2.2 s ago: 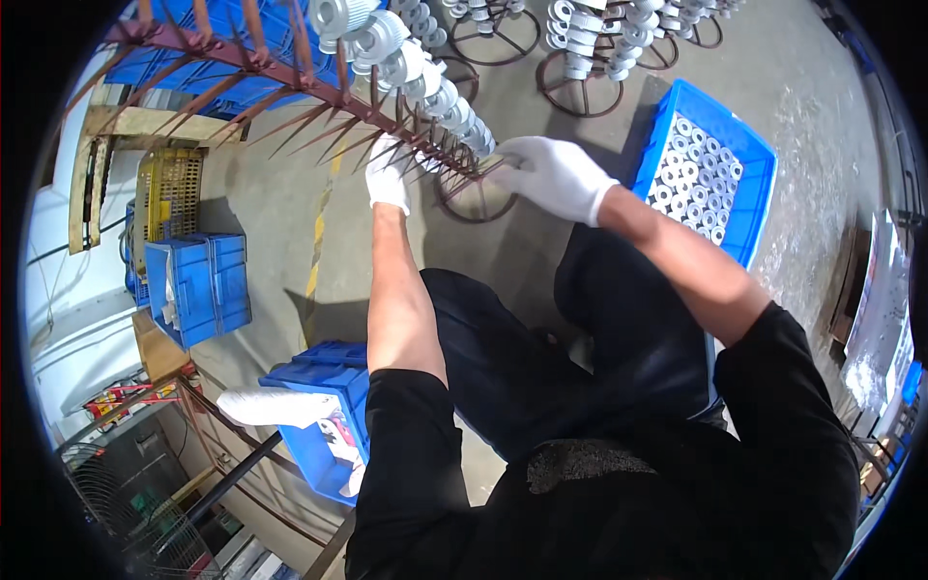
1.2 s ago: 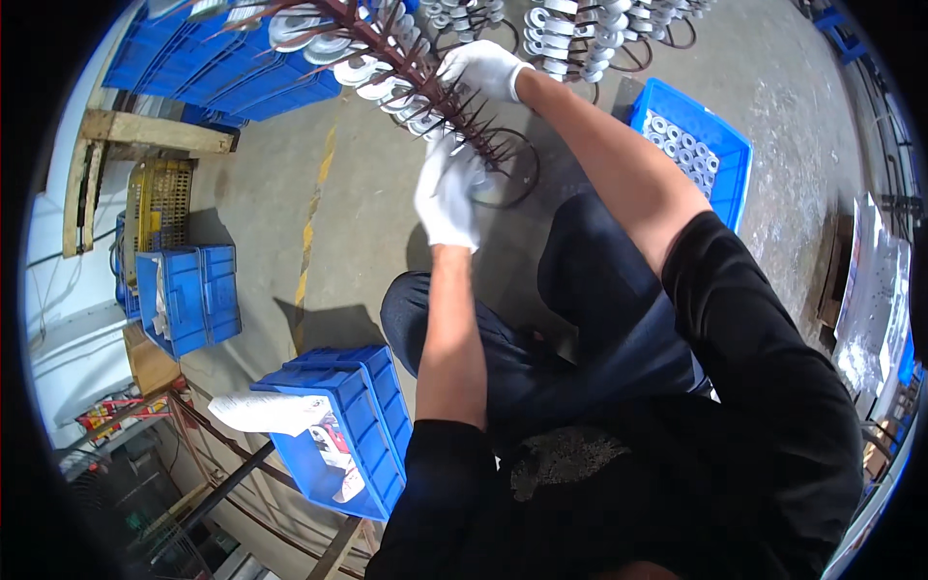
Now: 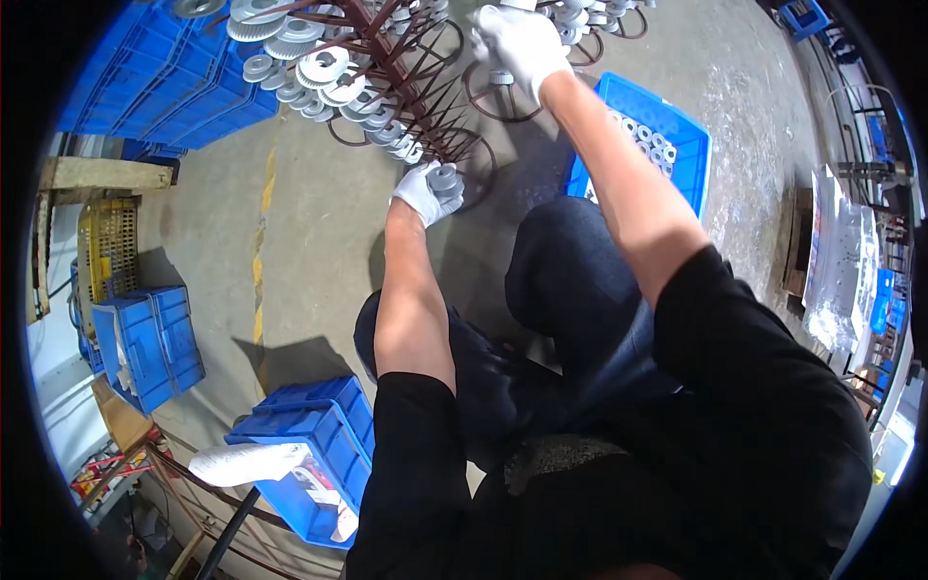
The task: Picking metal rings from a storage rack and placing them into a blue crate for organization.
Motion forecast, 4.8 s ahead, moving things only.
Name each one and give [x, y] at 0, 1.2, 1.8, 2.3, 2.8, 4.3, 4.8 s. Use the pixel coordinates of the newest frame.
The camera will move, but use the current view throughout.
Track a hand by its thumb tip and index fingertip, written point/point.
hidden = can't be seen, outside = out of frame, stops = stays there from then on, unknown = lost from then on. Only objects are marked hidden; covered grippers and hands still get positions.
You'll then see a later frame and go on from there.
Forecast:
handful of silver metal rings: [445, 183] [456, 177] [487, 152] [525, 124] [623, 247] hidden hidden
left hand: [431, 165]/[444, 168] [449, 166]/[464, 166] [431, 168]/[444, 167] [422, 167]/[436, 166] [399, 171]/[409, 175] [363, 179]/[369, 183] [352, 193]/[356, 198]
right hand: [479, 40]/[484, 34] [468, 174]/[471, 173] [450, 170]/[456, 173] [513, 147]/[517, 151] [617, 254]/[618, 253] [641, 262]/[642, 259] [624, 257]/[626, 257]

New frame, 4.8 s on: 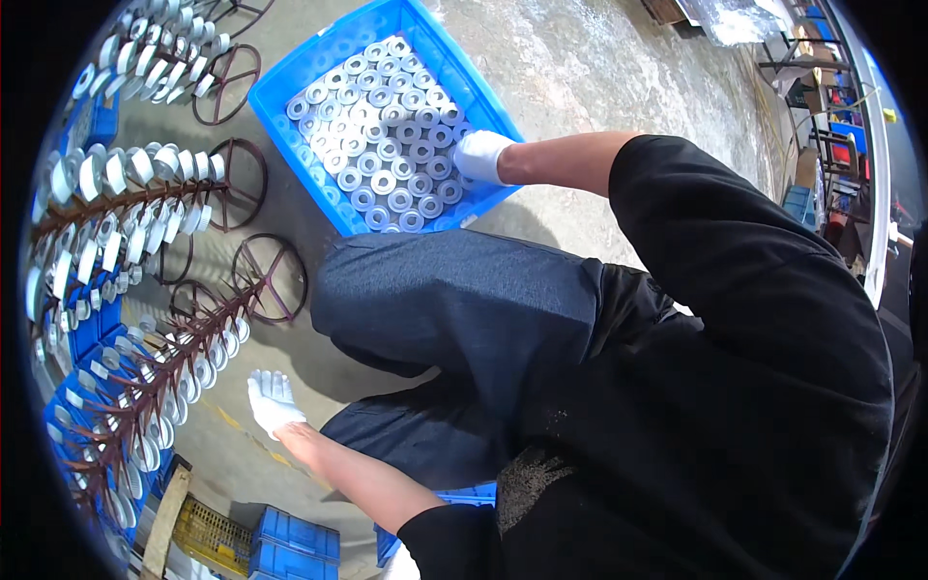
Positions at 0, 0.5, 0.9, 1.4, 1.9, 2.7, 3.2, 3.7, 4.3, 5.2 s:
left hand: [247, 380]/[255, 371] [286, 376]/[293, 367] [305, 326]/[313, 310] [287, 314]/[291, 297] [259, 359]/[264, 347] [260, 358]/[266, 344] unknown
right hand: [468, 169]/[472, 163] [466, 180]/[469, 174] [471, 180]/[473, 177] [467, 178]/[468, 174] [469, 174]/[474, 168] [478, 164]/[484, 168] [470, 171]/[477, 166] [469, 167]/[472, 164] [481, 159]/[482, 157] [437, 120]/[441, 118]

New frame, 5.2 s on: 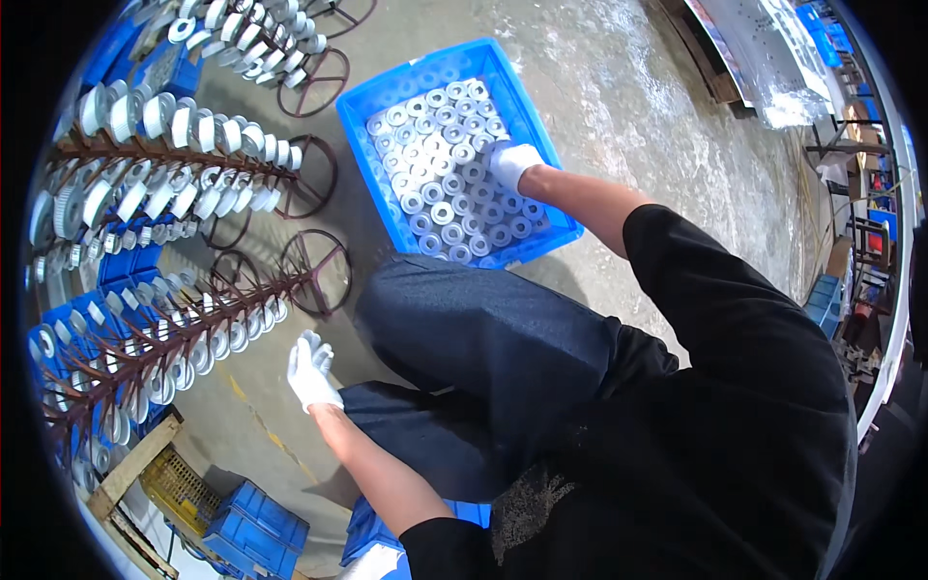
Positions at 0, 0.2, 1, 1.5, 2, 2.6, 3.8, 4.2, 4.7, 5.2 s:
left hand: [298, 341]/[305, 334] [299, 345]/[304, 337] [277, 366]/[276, 353] [282, 404]/[286, 397] [284, 400]/[287, 393] stops
right hand: [498, 166]/[502, 165] [486, 149]/[490, 147] [514, 111]/[522, 113] [514, 112]/[519, 110] [515, 110]/[519, 112] [489, 199]/[472, 177] [482, 197]/[473, 185] [477, 192]/[473, 185] [481, 194]/[473, 184] [484, 197]/[469, 183]

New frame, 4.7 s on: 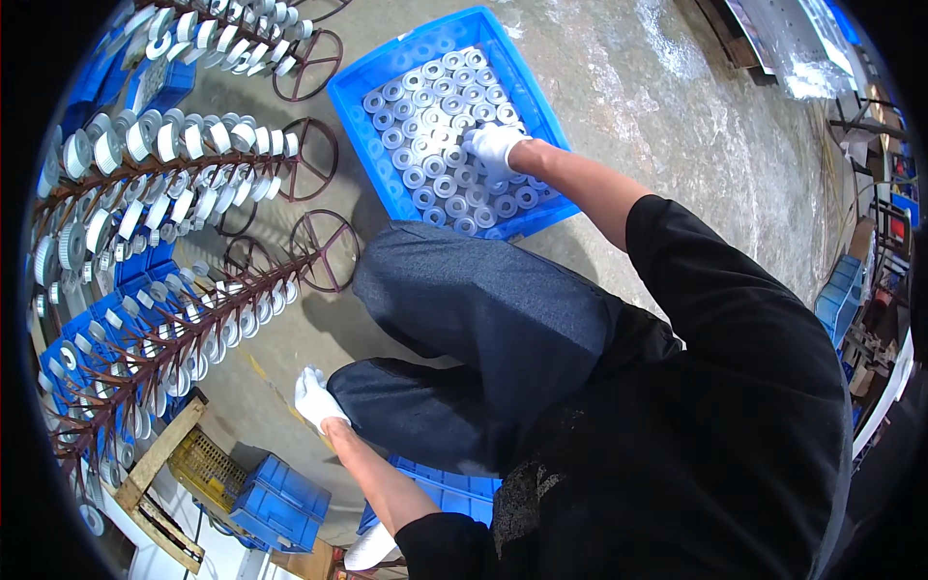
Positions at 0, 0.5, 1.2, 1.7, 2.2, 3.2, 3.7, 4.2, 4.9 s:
right hand: [487, 164]/[480, 154] [492, 166]/[475, 153] [483, 158]/[475, 152] [489, 158]/[471, 152] [487, 158]/[475, 149] [507, 221]/[505, 211] [515, 217]/[513, 206] [514, 214]/[515, 207] [507, 218]/[512, 213]

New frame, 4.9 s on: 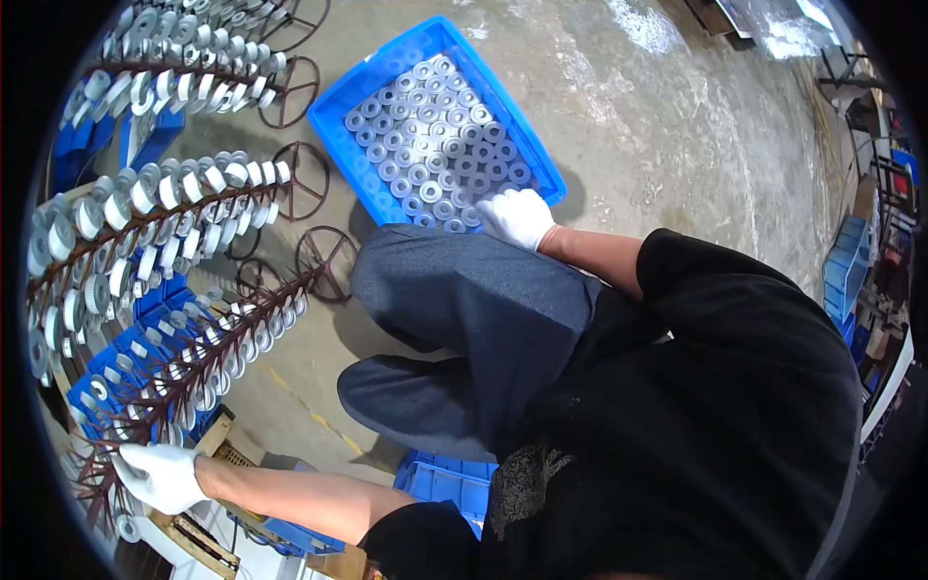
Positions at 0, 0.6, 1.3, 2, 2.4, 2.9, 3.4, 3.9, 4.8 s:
rust-red spiked ring rack: [210, 358] [219, 381] [236, 410] [259, 393] [267, 401] stops
blue crate of metal rings: [435, 135] [435, 135] [435, 135] [435, 135] [435, 135] [432, 149] [432, 146] [429, 148] [421, 150]
left hand: [122, 456]/[117, 456] [152, 513]/[143, 496] [182, 534]/[170, 507] [173, 512]/[165, 503] [203, 542]/[185, 531] [186, 532]/[170, 519] [163, 501]/[150, 493] [156, 478]/[146, 474] [180, 521]/[171, 523]
right hand: [489, 215]/[493, 210] [492, 218]/[494, 210] [488, 217]/[486, 207] [500, 220]/[493, 206] [508, 112]/[519, 107] [509, 122]/[517, 114] [510, 122]/[518, 117] [509, 122]/[517, 109] [476, 175]/[470, 171]

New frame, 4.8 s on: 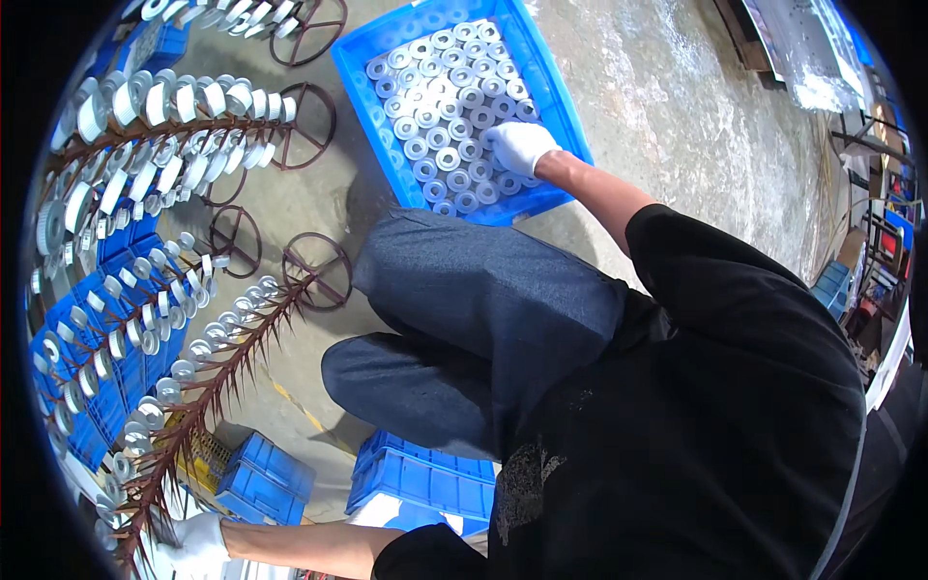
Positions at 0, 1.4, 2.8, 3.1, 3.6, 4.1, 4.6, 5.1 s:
left hand: [137, 512]/[129, 513] [180, 529]/[172, 531] [171, 536]/[166, 525] [182, 525]/[167, 517] [394, 568]/[380, 562] [521, 555]/[530, 542] [444, 546]/[448, 541] [372, 508]/[372, 508]
right hand: [500, 151]/[494, 146] [463, 71]/[459, 60] [501, 197]/[516, 199] [495, 214]/[504, 208] [551, 291]/[562, 280] [569, 256]/[581, 238] [621, 499]/[634, 447] [513, 513]/[503, 493]

